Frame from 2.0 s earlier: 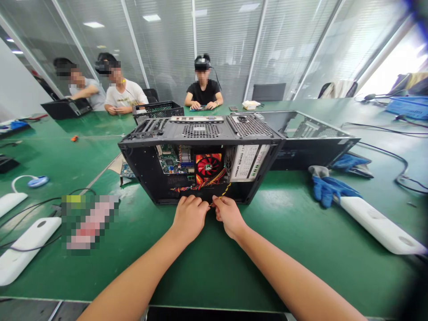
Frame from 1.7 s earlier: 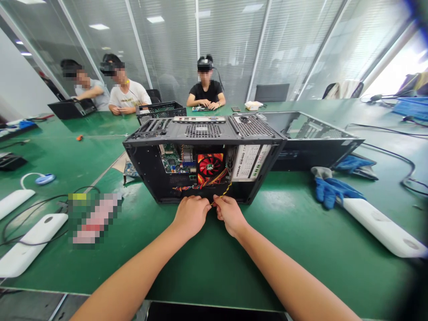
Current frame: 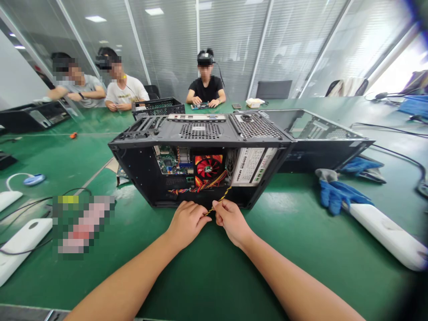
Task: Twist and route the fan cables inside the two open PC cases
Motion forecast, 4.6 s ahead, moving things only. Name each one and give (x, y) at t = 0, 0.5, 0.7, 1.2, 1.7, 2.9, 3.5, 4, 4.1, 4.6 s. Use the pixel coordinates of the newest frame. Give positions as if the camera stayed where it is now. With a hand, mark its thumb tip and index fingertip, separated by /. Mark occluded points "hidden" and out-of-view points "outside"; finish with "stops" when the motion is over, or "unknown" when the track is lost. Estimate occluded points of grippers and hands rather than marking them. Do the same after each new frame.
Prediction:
left hand: (210, 217)/(205, 218) (206, 212)/(206, 217) (207, 213)/(206, 217) (207, 213)/(206, 217) (208, 214)/(207, 217) (206, 212)/(206, 216) (210, 216)/(206, 217) (206, 212)/(204, 214) (206, 212)/(203, 215) (204, 210)/(203, 212)

